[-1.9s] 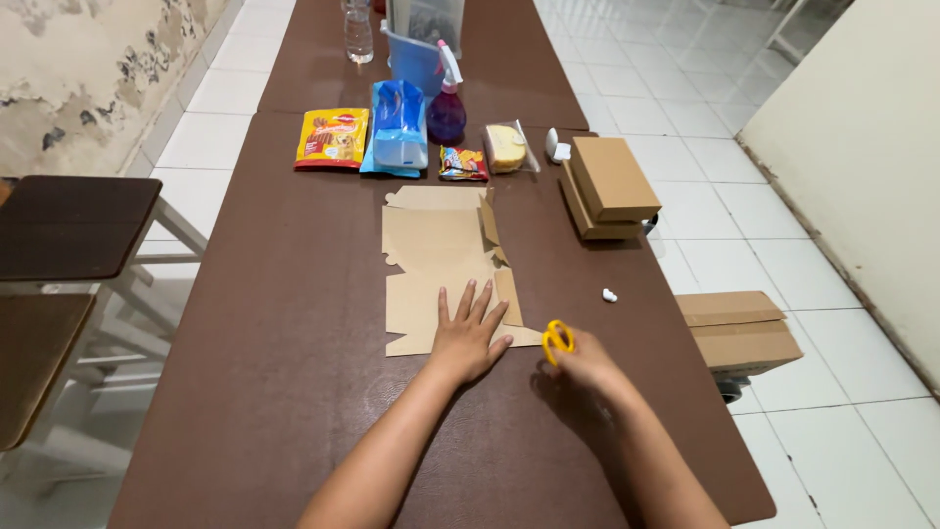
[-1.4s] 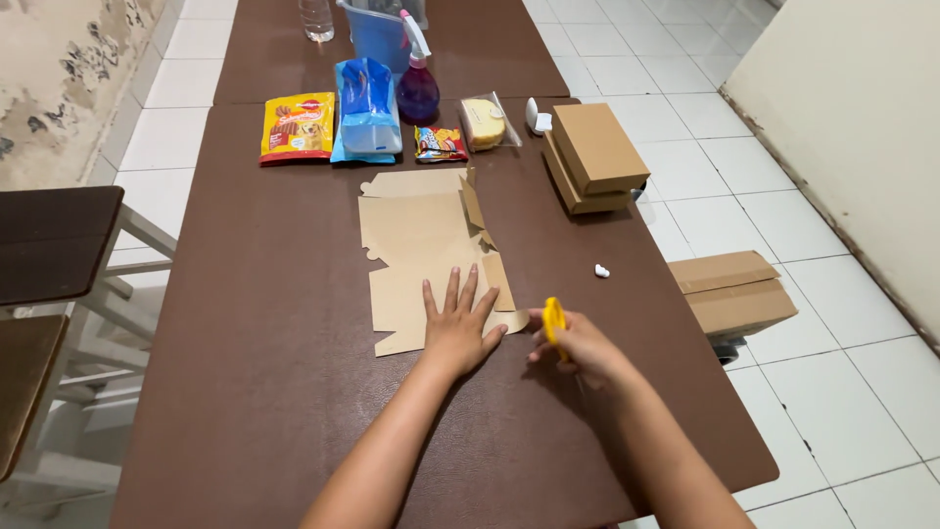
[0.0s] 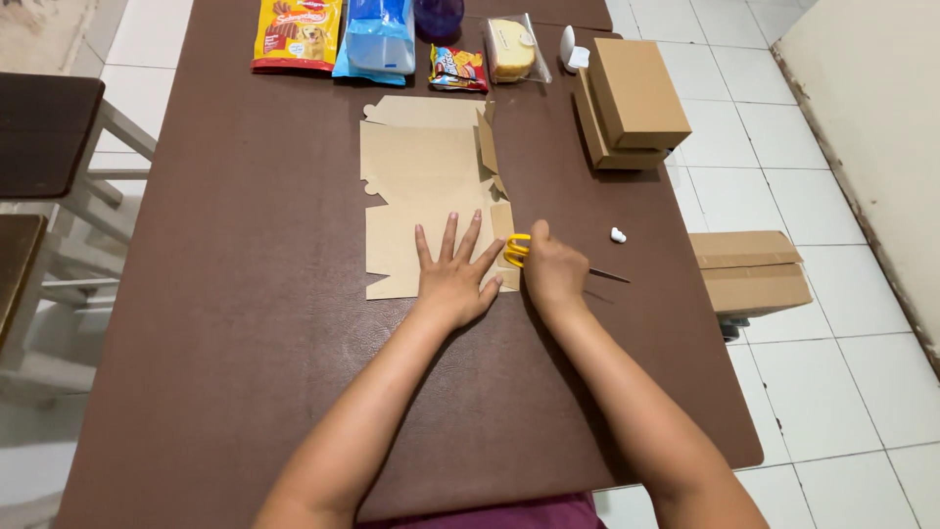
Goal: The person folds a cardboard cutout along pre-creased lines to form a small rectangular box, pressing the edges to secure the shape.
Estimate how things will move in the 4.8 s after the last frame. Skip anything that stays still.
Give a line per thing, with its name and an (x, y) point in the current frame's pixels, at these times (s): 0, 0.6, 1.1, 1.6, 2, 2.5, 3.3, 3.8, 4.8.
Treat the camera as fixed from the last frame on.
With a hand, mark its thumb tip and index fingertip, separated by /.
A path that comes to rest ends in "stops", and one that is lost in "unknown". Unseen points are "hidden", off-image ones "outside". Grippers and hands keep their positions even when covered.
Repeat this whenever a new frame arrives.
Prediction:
flat cardboard box cutout: (433, 198) (429, 211) (455, 265) (460, 327) (470, 314) (466, 307) (464, 305) (461, 300) (461, 308)
yellow-handled scissors: (546, 259) (568, 285) (575, 248) (536, 259) (522, 222) (528, 229) (505, 239) (517, 195) (522, 189)
left hand: (499, 279)/(501, 238) (505, 246)/(478, 232) (384, 287)/(391, 283) (398, 249)/(398, 221) (463, 213)/(453, 198) (475, 212)/(479, 206) (467, 196)/(462, 164) (469, 195)/(462, 149) (471, 192)/(463, 149)
right hand: (539, 244)/(540, 246) (543, 285)/(556, 261) (553, 245)/(562, 222) (509, 255)/(523, 228) (501, 226)/(509, 203) (506, 231)/(512, 204) (487, 239)/(480, 206) (504, 191)/(507, 190) (505, 185)/(509, 179)

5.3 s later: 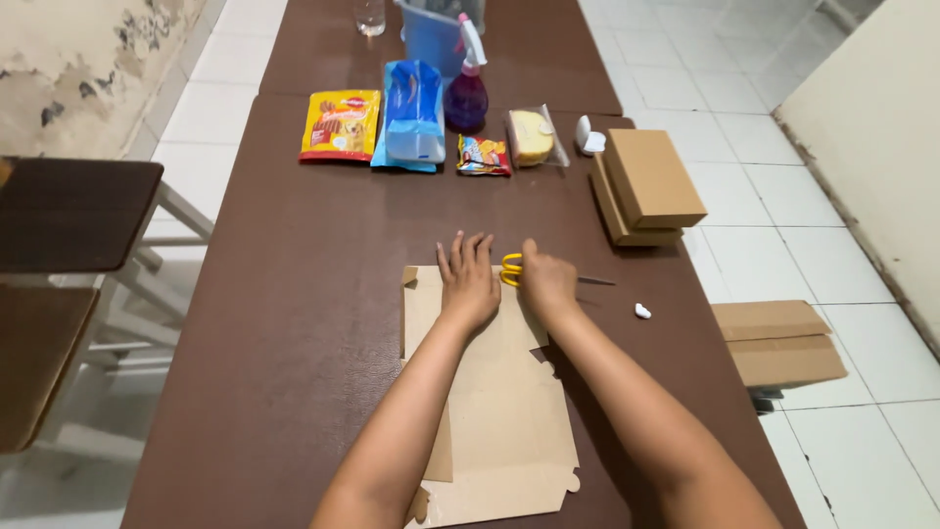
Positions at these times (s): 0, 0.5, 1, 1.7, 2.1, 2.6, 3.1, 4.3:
flat cardboard box cutout: (488, 389) (490, 391) (496, 377) (488, 368) (488, 360) (491, 361) (492, 357) (491, 350)
yellow-handled scissors: (542, 273) (566, 326) (558, 320) (563, 310) (554, 276) (553, 279) (553, 285) (577, 333)
left hand: (493, 276)/(487, 238) (502, 269)/(500, 255) (515, 309)/(512, 273) (511, 294)/(498, 244) (509, 288)/(501, 238) (512, 290)/(503, 241) (509, 292)/(503, 240) (535, 303)/(539, 280)
right hand: (521, 267)/(530, 258) (537, 319)/(552, 315) (536, 324)/(546, 308) (536, 313)/(548, 303) (545, 270)/(544, 275) (540, 267)/(544, 266) (548, 277)/(546, 280) (552, 332)/(561, 324)

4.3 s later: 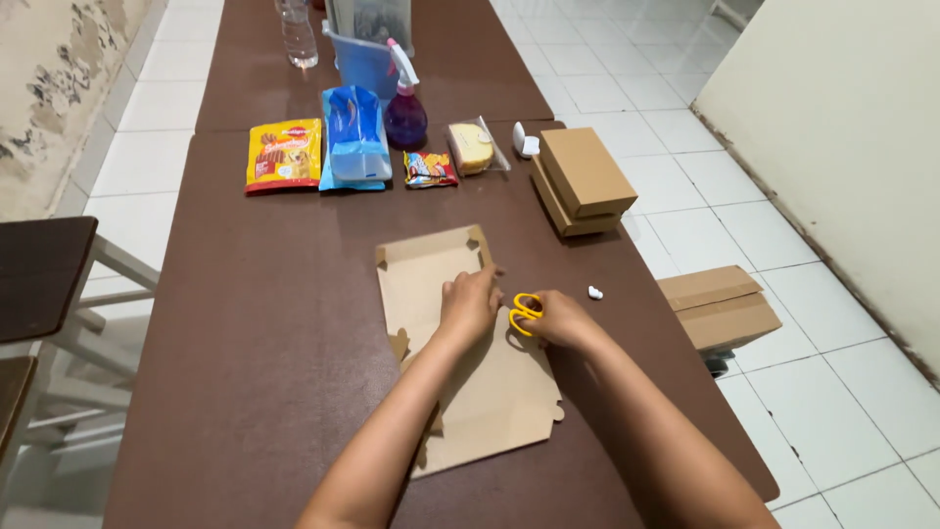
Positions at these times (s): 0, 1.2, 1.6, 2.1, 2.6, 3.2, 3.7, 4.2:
flat cardboard box cutout: (463, 345) (454, 331) (454, 324) (456, 317) (456, 318) (456, 326) (459, 298) (453, 296)
yellow-handled scissors: (540, 317) (518, 347) (523, 296) (519, 282) (521, 275) (543, 316) (552, 322) (540, 335)
left hand: (498, 294)/(499, 272) (480, 300)/(467, 259) (477, 297)/(471, 252) (473, 301)/(471, 246) (472, 299)/(472, 248) (487, 297)/(479, 259) (510, 329)/(493, 263) (518, 368)/(488, 286)
right hand: (517, 319)/(525, 311) (499, 354)/(485, 305) (509, 286)/(512, 288) (509, 275)/(511, 273) (510, 266)/(511, 264) (521, 318)/(537, 303) (526, 322)/(539, 321) (524, 343)/(521, 323)

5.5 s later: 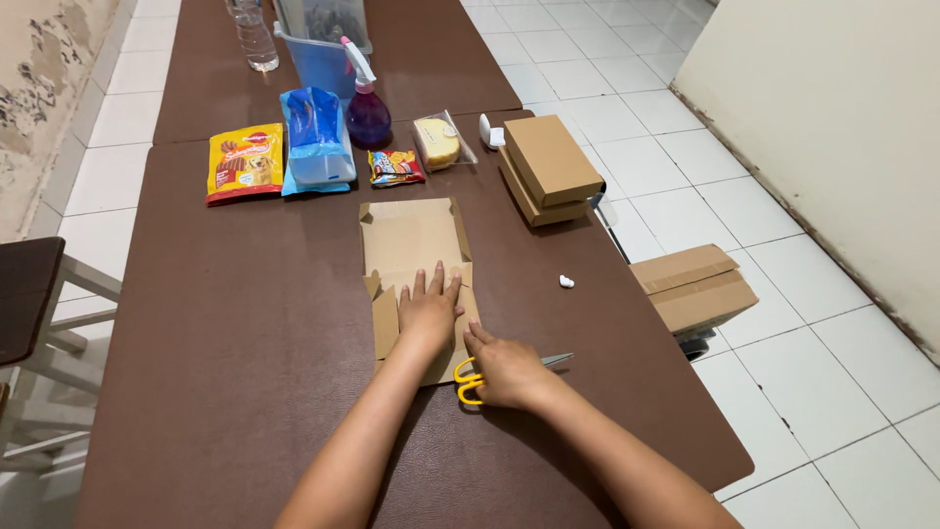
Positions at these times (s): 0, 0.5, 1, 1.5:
yellow-handled scissors: (499, 373) (512, 337) (525, 332) (521, 331)
left hand: (461, 310)/(457, 273) (461, 310)/(456, 274) (465, 307)/(462, 270) (485, 320)/(474, 311)
right hand: (487, 387)/(469, 329) (485, 340)/(496, 316) (498, 321)/(526, 298) (491, 320)/(507, 300)

